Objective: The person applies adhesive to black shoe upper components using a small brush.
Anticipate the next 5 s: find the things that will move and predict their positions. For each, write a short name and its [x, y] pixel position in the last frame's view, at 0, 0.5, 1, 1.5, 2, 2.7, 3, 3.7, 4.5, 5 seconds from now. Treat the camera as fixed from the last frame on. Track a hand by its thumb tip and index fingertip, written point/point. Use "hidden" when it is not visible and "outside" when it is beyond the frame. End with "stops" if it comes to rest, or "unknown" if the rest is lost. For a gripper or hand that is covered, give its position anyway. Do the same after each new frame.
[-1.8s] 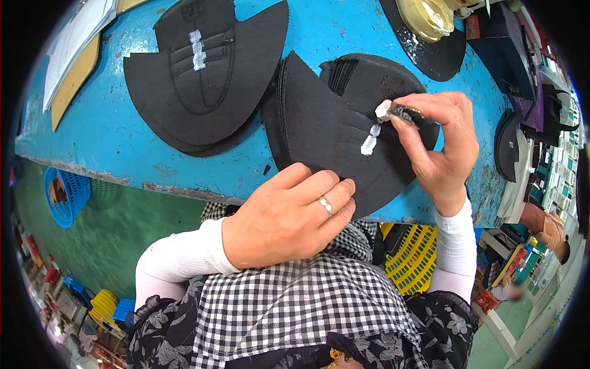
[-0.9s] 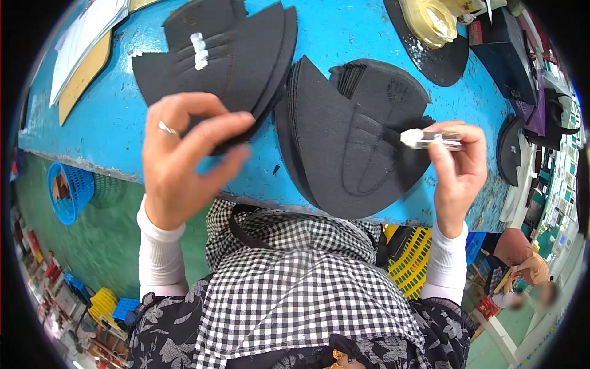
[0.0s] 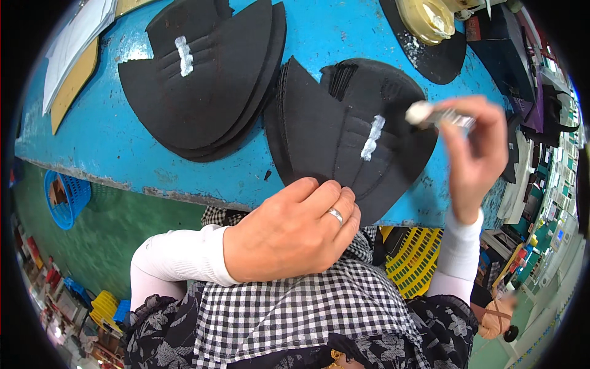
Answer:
metal clip glue brush with white tip: [437, 115] [437, 18] [456, 77] [391, 117] [447, 127] [382, 150] [387, 117] [459, 115] [379, 122] [441, 93]
black shoe upper: [360, 142] [231, 75] [200, 73] [200, 73] [200, 73] hidden hidden hidden hidden hidden
black shoe upper: hidden [356, 145] [356, 145] [356, 145] [356, 145] [191, 76] [191, 76] [191, 76] hidden hidden
black shoe upper: hidden hidden hidden hidden hidden [353, 142] [353, 142] [347, 172] [196, 80] [196, 80]
left hand: [332, 228]/[343, 209] [231, 190]/[251, 156] [322, 232]/[334, 221] [333, 226]/[343, 207] [331, 222]/[355, 202] [322, 235]/[338, 213] [330, 223]/[347, 201] [318, 238]/[353, 220] [329, 226]/[346, 206] [333, 224]/[348, 204]
right hand: [435, 120]/[448, 107] [431, 19]/[443, 15] [460, 80]/[464, 68] [389, 122]/[402, 113] [440, 135]/[455, 120] [382, 154]/[391, 146] [388, 124]/[399, 115] [463, 119]/[471, 107] [381, 127]/[391, 119] [444, 97]/[451, 87]

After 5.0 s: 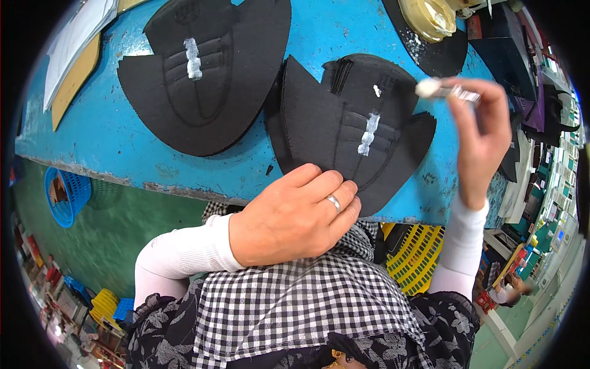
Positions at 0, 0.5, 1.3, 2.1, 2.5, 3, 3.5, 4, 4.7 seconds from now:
metal clip glue brush with white tip: [444, 90] [444, 19] [391, 148] [454, 123] [429, 130] [385, 109] [447, 121] [447, 20] [460, 70]
black shoe upper: [358, 138] [363, 183] [195, 70] [195, 70] hidden hidden hidden hidden hidden
black shoe upper: hidden hidden [355, 139] [354, 148] [209, 65] [194, 67] [194, 67] hidden hidden
black shoe upper: hidden hidden hidden hidden [357, 139] [357, 139] [356, 150] [193, 64] [193, 64]
left hand: [335, 221]/[350, 202] [326, 252]/[358, 258] [308, 244]/[316, 226] [330, 224]/[356, 204] [212, 146]/[220, 116] [334, 223]/[347, 201] [335, 222]/[357, 204] [245, 178]/[257, 153] [275, 180]/[299, 153]
right hand: [447, 95]/[454, 85] [436, 21]/[447, 15] [392, 153]/[401, 140] [463, 130]/[467, 115] [430, 133]/[442, 122] [386, 115]/[397, 106] [449, 129]/[460, 115] [446, 21]/[452, 20] [462, 78]/[467, 67]

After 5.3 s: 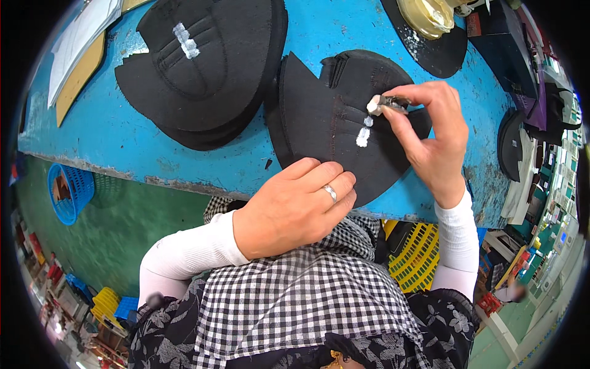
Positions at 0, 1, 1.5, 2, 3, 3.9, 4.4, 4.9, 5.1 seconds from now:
metal clip glue brush with white tip: [386, 104] [403, 129] [378, 111] [472, 113] [368, 142] [458, 26] [378, 137] [369, 144] [437, 114]
black shoe upper: hidden [353, 130] [353, 130] [355, 170] [194, 60] hidden hidden hidden hidden
left hand: [334, 215]/[346, 193] [266, 178]/[277, 160] [331, 212]/[344, 189] [325, 260]/[361, 259] [331, 209]/[348, 191] [263, 193]/[281, 169] [330, 210]/[341, 192] [330, 213]/[344, 192] [331, 202]/[350, 183]
right hand: [388, 111]/[399, 101] [403, 134]/[413, 121] [384, 120]/[393, 109] [474, 121]/[482, 110] [378, 151]/[377, 139] [455, 26]/[463, 20] [381, 145]/[387, 131] [376, 153]/[382, 142] [437, 120]/[448, 107]

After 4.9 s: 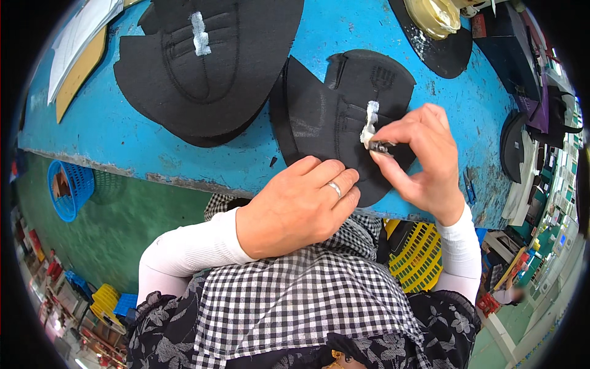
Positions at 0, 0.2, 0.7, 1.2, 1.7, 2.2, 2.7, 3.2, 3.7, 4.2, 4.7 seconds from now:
metal clip glue brush with white tip: [375, 144] [443, 115] [383, 153] [381, 127] [488, 127] [386, 138] [373, 141] [460, 21] [462, 30] [363, 142] [359, 141]
black shoe upper: [358, 129] [360, 133] [357, 144] [356, 144] [378, 183] [212, 51] [212, 51] [212, 51] hidden hidden hidden
black shoe upper: hidden hidden hidden hidden hidden [356, 127] [356, 127] [369, 178] [213, 45] stops
left hand: [334, 213]/[349, 192] [336, 201]/[355, 183] [336, 206]/[358, 191] [338, 207]/[359, 193] [340, 262]/[342, 266] [332, 225]/[348, 199] [330, 213]/[344, 195] [325, 254]/[365, 254] [274, 205]/[294, 193] [323, 213]/[335, 193] [318, 212]/[334, 194]
right hand: [382, 152]/[389, 142] [443, 121]/[454, 109] [384, 159]/[394, 150] [383, 133]/[393, 124] [494, 132]/[495, 120] [386, 143]/[395, 133] [378, 151]/[386, 140] [457, 22]/[462, 20] [467, 35]/[475, 29] [366, 149]/[375, 137] [367, 149]/[373, 135]

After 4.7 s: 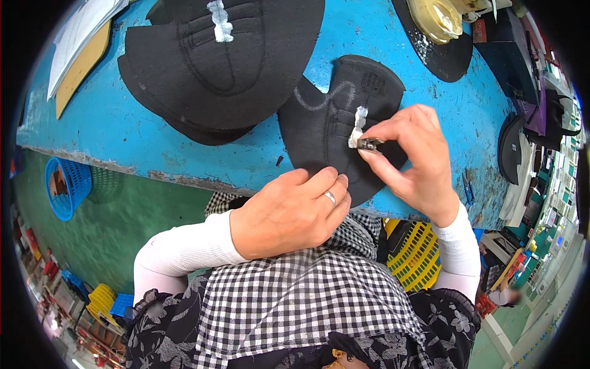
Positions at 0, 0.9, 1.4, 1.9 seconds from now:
metal clip glue brush with white tip: [364, 142] [459, 52] stops
stack of black shoe uppers: [219, 68] [219, 68] [218, 49] [251, 96]
black shoe upper with curved chalk mark: [347, 131] [306, 85] [221, 41] hidden
left hand: [322, 212]/[338, 194] [283, 184]/[319, 178] [121, 94]/[132, 68] [202, 106]/[179, 49]
right hand: [370, 150]/[377, 136] [454, 73]/[455, 66] [263, 51]/[279, 19] [304, 135]/[339, 35]

